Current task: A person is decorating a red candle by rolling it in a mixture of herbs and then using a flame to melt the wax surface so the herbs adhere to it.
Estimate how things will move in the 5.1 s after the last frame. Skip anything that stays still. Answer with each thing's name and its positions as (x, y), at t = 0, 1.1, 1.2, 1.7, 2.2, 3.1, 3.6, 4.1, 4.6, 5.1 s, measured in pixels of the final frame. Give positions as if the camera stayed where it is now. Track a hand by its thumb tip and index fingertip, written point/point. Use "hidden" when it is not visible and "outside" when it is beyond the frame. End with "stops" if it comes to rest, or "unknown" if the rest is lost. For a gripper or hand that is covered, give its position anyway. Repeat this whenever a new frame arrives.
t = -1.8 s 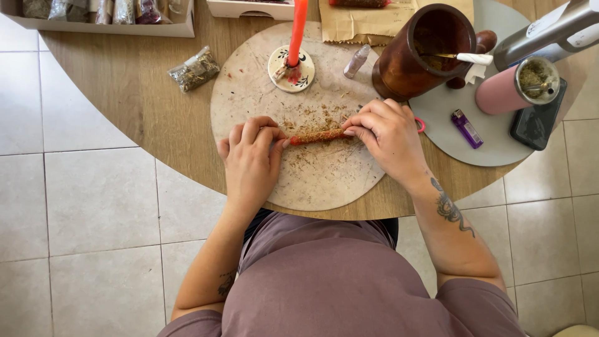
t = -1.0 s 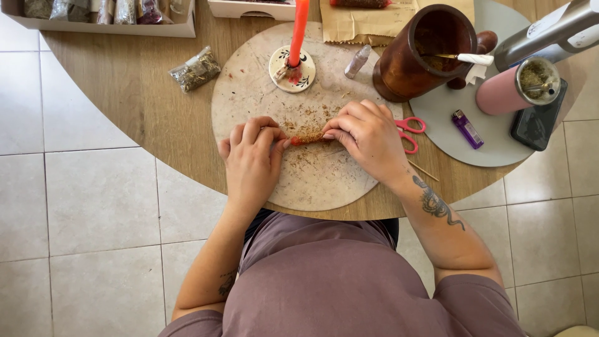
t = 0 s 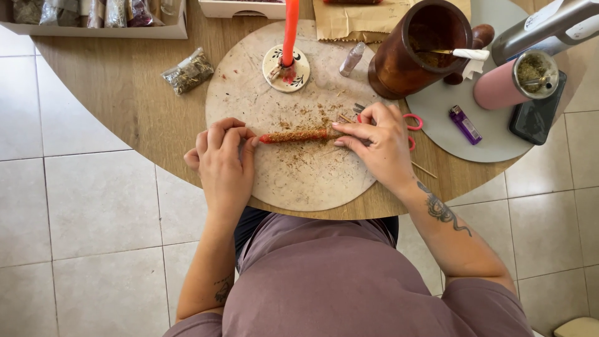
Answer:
herb-coated red candle: (299, 136) (308, 138) (309, 138) (298, 140) (289, 142) (312, 138) (314, 137) (317, 135) (314, 137) (312, 138)
small red candle stub: hidden hidden hidden (364, 120) (364, 120) (364, 120) (364, 120) (369, 116) outside outside
left hand: (256, 136)/(248, 141) (272, 141)/(264, 145) (271, 141)/(264, 145) (271, 141)/(263, 146) (271, 141)/(262, 146) (273, 141)/(264, 145) (274, 140)/(266, 142) (275, 142)/(268, 141) (271, 144)/(273, 140) (269, 144)/(269, 143)
right hand: (338, 137)/(338, 126) (317, 130)/(319, 130) (316, 130)/(318, 129) (289, 135)/(293, 133) (279, 137)/(284, 134) (337, 127)/(340, 127) (379, 128)/(383, 123) (371, 118)/(376, 114) (364, 3)/outside outside

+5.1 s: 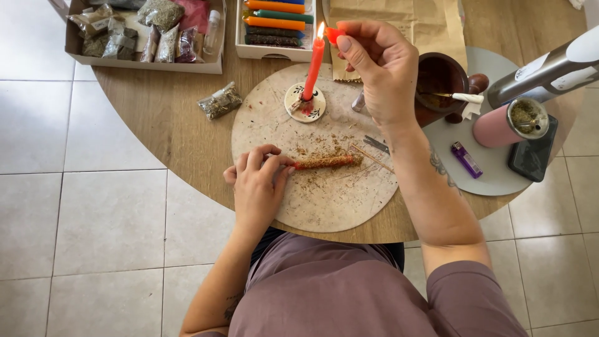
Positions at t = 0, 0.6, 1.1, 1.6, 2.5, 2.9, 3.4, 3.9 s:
small red candle stub: (335, 36) (346, 39) (386, 135) (359, 154) (358, 156) (358, 155) (361, 154) (370, 150)
left hand: (289, 165)/(289, 164) (290, 165)/(288, 165) (291, 166)/(288, 170) (291, 166)/(286, 169) (292, 166)/(286, 167) (292, 166)/(286, 168) (294, 165)/(288, 167) (301, 161)/(297, 160)
right hand: (339, 42)/(343, 28) (352, 46)/(358, 32) (383, 144)/(392, 129) (360, 157)/(364, 153) (359, 158)/(381, 148) (359, 157)/(382, 147) (360, 155)/(385, 145) (369, 150)/(392, 143)

